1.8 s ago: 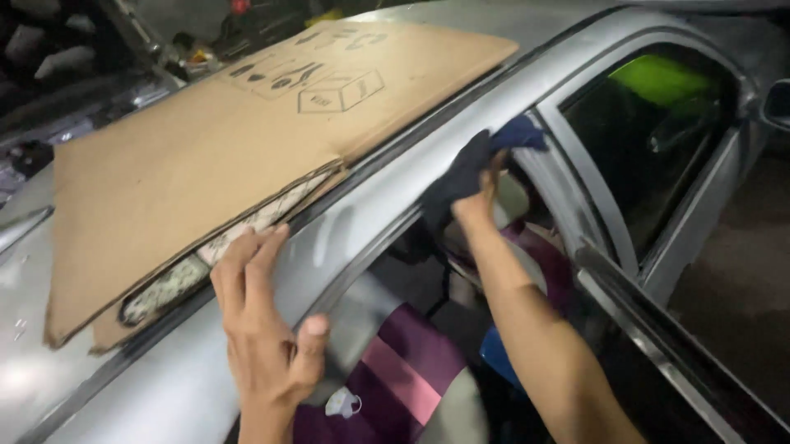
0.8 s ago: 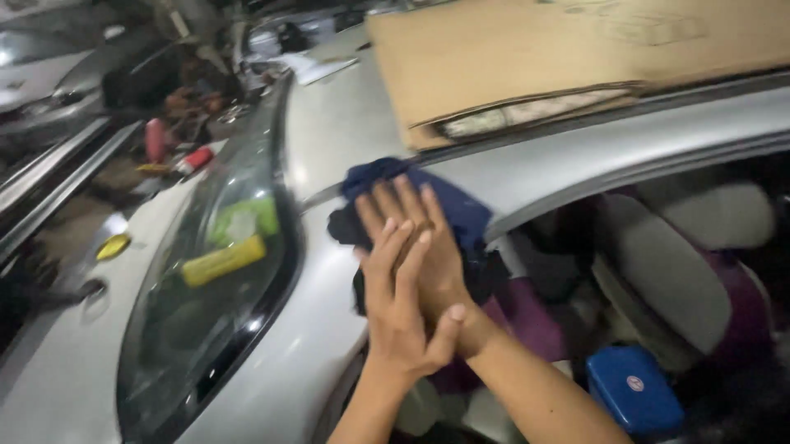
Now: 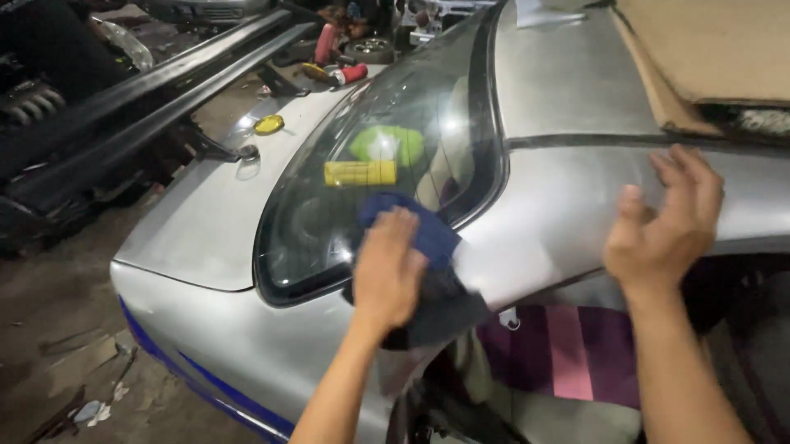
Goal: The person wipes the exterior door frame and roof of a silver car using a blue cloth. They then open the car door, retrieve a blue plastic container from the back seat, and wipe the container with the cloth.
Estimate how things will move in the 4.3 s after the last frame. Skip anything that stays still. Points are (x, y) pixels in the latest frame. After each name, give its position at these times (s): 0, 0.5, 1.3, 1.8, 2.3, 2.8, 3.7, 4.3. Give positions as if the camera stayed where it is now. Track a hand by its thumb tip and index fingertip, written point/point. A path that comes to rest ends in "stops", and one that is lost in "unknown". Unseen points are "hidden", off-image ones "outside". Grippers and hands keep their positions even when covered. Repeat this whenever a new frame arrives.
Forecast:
dark blue cloth: (422, 271) (338, 317) (325, 334) (268, 336) (292, 330) (392, 333) (428, 340) (423, 389)
left hand: (430, 263)/(423, 221) (346, 296)/(333, 265) (316, 312)/(308, 288) (270, 310)/(269, 296) (290, 304)/(294, 293) (443, 352)/(441, 318) (443, 373)/(477, 350) (407, 356)/(437, 347)
right hand: (621, 194)/(634, 163) (449, 272)/(459, 234) (377, 293)/(399, 249) (371, 295)/(398, 248) (366, 299)/(395, 249) (421, 328)/(420, 267) (408, 417)/(437, 379) (383, 380)/(420, 370)

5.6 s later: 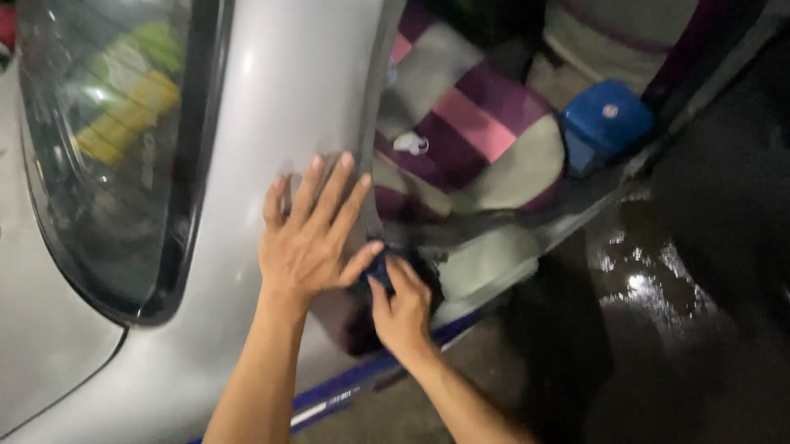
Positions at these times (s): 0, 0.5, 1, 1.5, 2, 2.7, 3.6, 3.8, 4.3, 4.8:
dark blue cloth: (389, 277) (380, 266) (397, 275) (396, 282) (386, 297) (416, 300) (463, 257) (486, 271) stops
left hand: (384, 245)/(369, 177) (385, 244)/(368, 176) (387, 247)/(369, 176) (388, 249)/(365, 175) (391, 250)/(368, 177) (391, 246)/(364, 176) (467, 249)/(456, 238) (484, 260)/(476, 255) (479, 266)/(474, 272) (500, 272)/(484, 267)
right hand: (375, 283)/(378, 258) (379, 263)/(379, 237) (389, 282)/(391, 254) (388, 281)/(387, 251) (379, 279)/(381, 245) (431, 268)/(422, 273) (463, 252)/(447, 236) (486, 255)/(471, 245) (500, 272)/(496, 260) (489, 270)/(477, 258)

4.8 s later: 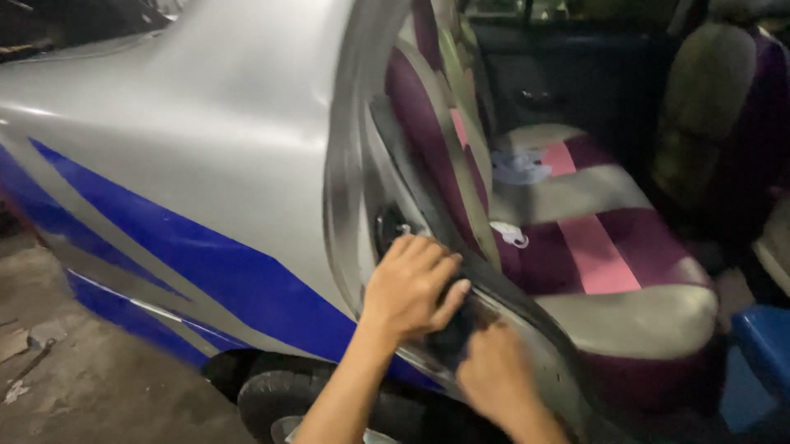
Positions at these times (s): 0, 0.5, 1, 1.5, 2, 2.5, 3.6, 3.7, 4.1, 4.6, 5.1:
dark blue cloth: (459, 331) (456, 349) (469, 351) (509, 322) (715, 387) (700, 390) (686, 390) (688, 395) (676, 367) (554, 351) (552, 347)
small plastic bin with blue lid: (762, 364) (762, 364) (762, 364) (762, 364) (762, 364) outside outside outside outside (639, 234) (653, 223)
left hand: (468, 280)/(454, 265) (482, 395)/(470, 320) (463, 349)/(458, 348) (479, 318)/(482, 299) (715, 341)/(701, 336) (704, 357)/(674, 349) (695, 359)/(675, 352) (696, 363)/(674, 354) (632, 297)/(630, 318) (541, 244)/(552, 238) (553, 255)/(554, 236)
right hand: (473, 358)/(473, 333) (474, 367)/(459, 330) (482, 354)/(470, 328) (545, 350)/(555, 324) (732, 394)/(750, 387) outside/(772, 404) outside outside outside (742, 277)/(774, 289) (640, 306)/(723, 243)

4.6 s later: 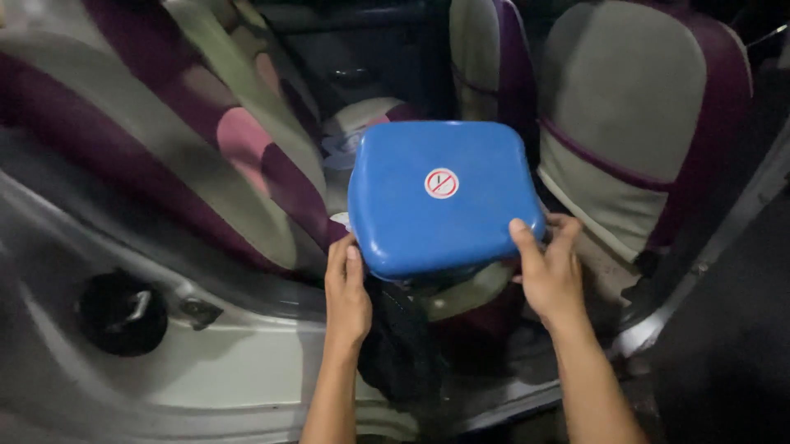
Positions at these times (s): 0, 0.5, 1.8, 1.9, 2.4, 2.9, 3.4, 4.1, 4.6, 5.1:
dark blue cloth: (397, 345) (397, 341) (383, 335) (409, 324) (483, 250) hidden hidden hidden hidden hidden
small plastic bin with blue lid: (444, 200) (446, 191) (396, 206) (396, 210) (384, 205) (396, 208) (145, 348) hidden outside outside
left hand: (353, 244)/(369, 230) (370, 249)/(371, 226) (356, 248)/(347, 249) (357, 258)/(342, 250) (346, 255)/(342, 254) (361, 259)/(321, 261) outside unknown
right hand: (517, 220)/(544, 219) (450, 276)/(490, 199) (395, 351)/(403, 316) (435, 331)/(439, 304) (463, 274)/(493, 249) (487, 227)/(479, 205) (364, 286)/(359, 240) unknown

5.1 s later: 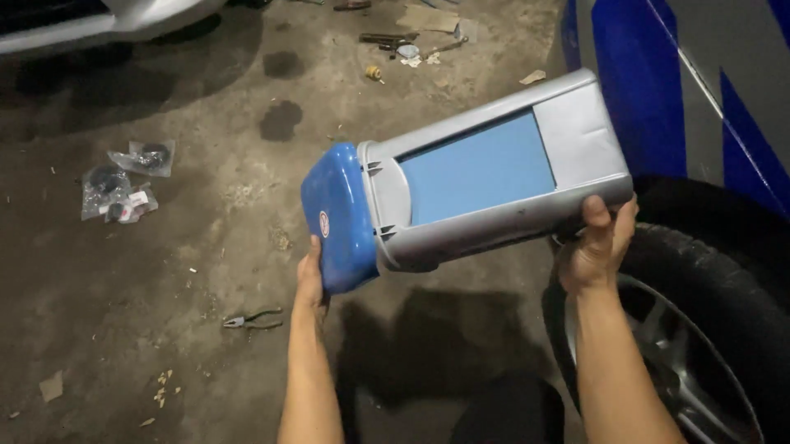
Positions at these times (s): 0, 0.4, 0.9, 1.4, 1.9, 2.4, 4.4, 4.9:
small plastic bin with blue lid: (467, 185) (449, 200) (435, 205) (423, 214) (418, 224) (441, 227) hidden hidden
left hand: (320, 227)/(341, 240) (328, 241)/(329, 249) (322, 240)/(333, 250) (327, 261)/(353, 257) (335, 233)/(337, 241) (340, 241)/(356, 240) unknown
right hand: (587, 183)/(592, 180) (532, 223)/(589, 188) (486, 240)/(552, 197) (437, 258)/(504, 209) (420, 274)/(493, 221) (555, 241)/(517, 237) unknown

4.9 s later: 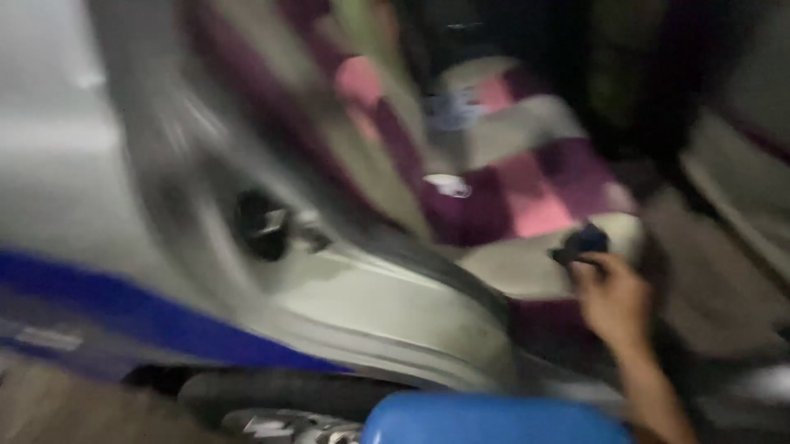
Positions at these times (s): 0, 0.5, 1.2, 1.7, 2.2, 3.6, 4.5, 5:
dark blue cloth: (583, 247) (375, 385) outside outside outside outside outside outside
right hand: (583, 267)/(583, 261) (411, 344)/(393, 333) outside outside outside outside outside outside

